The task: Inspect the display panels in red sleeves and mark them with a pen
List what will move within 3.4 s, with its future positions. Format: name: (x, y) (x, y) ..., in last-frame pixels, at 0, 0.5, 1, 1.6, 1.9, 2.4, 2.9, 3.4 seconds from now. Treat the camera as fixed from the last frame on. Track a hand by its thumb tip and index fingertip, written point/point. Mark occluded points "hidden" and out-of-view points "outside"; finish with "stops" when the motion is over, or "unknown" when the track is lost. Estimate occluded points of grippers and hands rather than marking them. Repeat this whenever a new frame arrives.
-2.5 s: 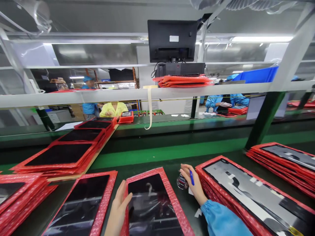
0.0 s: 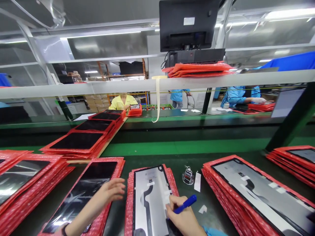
blue pen: (185, 205) (185, 203) (188, 197) (205, 181) (203, 177) (197, 176) (194, 175) (200, 168)
black display panel: (152, 202) (152, 202) (154, 199) (147, 175) (147, 168) (143, 159) (144, 161) (145, 164)
left hand: (122, 187)/(123, 181) (131, 196)/(132, 189) (145, 199)/(147, 181) (132, 167)/(129, 149) (132, 160)/(129, 139) (128, 156)/(125, 138) (131, 158)/(123, 139) (131, 158)/(129, 138)
right hand: (166, 207)/(176, 214) (166, 202)/(177, 210) (172, 188)/(176, 199) (179, 167)/(171, 164) (176, 178)/(170, 167) (172, 170)/(164, 160) (164, 160)/(161, 167) (170, 156)/(166, 154)

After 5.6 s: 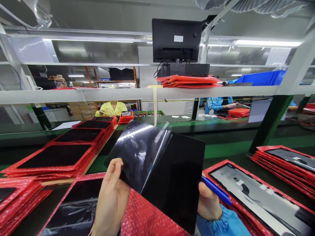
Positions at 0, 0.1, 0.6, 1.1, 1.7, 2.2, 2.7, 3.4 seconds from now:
blue pen: (216, 190) (209, 185) (198, 197) (218, 208) (220, 204) (200, 205) (184, 205) (213, 199)
black display panel: (160, 172) (152, 168) (136, 161) (134, 179) (134, 183) (140, 186) (139, 186) (152, 194)
left hand: (118, 160)/(118, 160) (108, 163)/(109, 162) (91, 165)/(92, 164) (89, 165)/(90, 165) (97, 162)/(94, 163) (99, 165)/(110, 173) (101, 177)/(108, 178) (127, 188)/(127, 190)
right hand: (197, 178)/(179, 161) (188, 170)/(178, 156) (169, 199)/(161, 170) (174, 190)/(173, 196) (177, 186)/(174, 230) unknown

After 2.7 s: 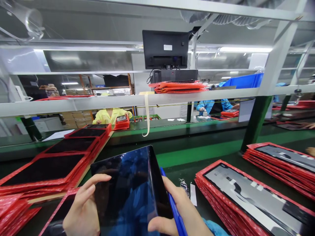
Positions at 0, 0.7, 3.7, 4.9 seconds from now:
blue pen: (174, 208) (199, 199) (194, 177) (203, 180)
black display panel: (130, 193) (142, 201) (154, 196) (146, 205)
left hand: (91, 188)/(98, 187) (118, 197)/(117, 198) unknown
right hand: (145, 229)/(150, 176) (174, 194)/(181, 200) (176, 166)/(183, 163) (182, 160)/(186, 166)

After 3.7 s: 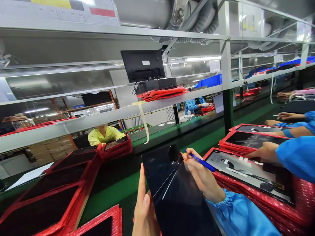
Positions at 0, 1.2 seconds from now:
blue pen: (202, 163) (209, 163)
black display panel: (175, 193) (170, 204)
right hand: (185, 159)/(189, 154) (187, 153)/(192, 157)

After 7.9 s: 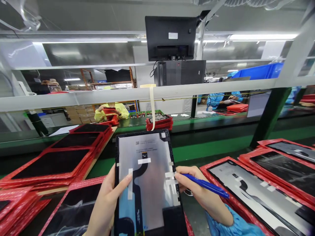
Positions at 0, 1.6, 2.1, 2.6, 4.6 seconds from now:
blue pen: (206, 186) (208, 205) (199, 210) (191, 214) (185, 204)
black display panel: (148, 184) (164, 177) (170, 177) (137, 167) (140, 194)
right hand: (174, 173)/(180, 184) (196, 210)/(168, 161) unknown

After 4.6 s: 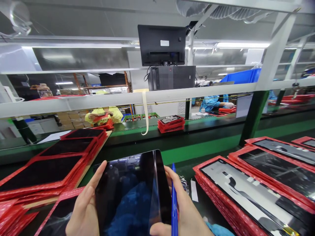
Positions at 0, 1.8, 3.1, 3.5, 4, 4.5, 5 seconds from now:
blue pen: (174, 202) (200, 183) (198, 169) (195, 168) (194, 169) (195, 179) (193, 182)
black display panel: (132, 195) (155, 201) (156, 201) (157, 202) (158, 199) (154, 216) (152, 227)
left hand: (93, 180)/(100, 165) (125, 217)/(121, 180) (119, 185)/(131, 162) (118, 184)/(131, 161) (123, 190)/(130, 163) unknown
right hand: (152, 230)/(160, 167) (178, 170)/(186, 167) (177, 165)/(182, 163) (175, 164)/(181, 163) (176, 161)/(183, 154) (182, 170)/(183, 165) (182, 177)/(180, 175)

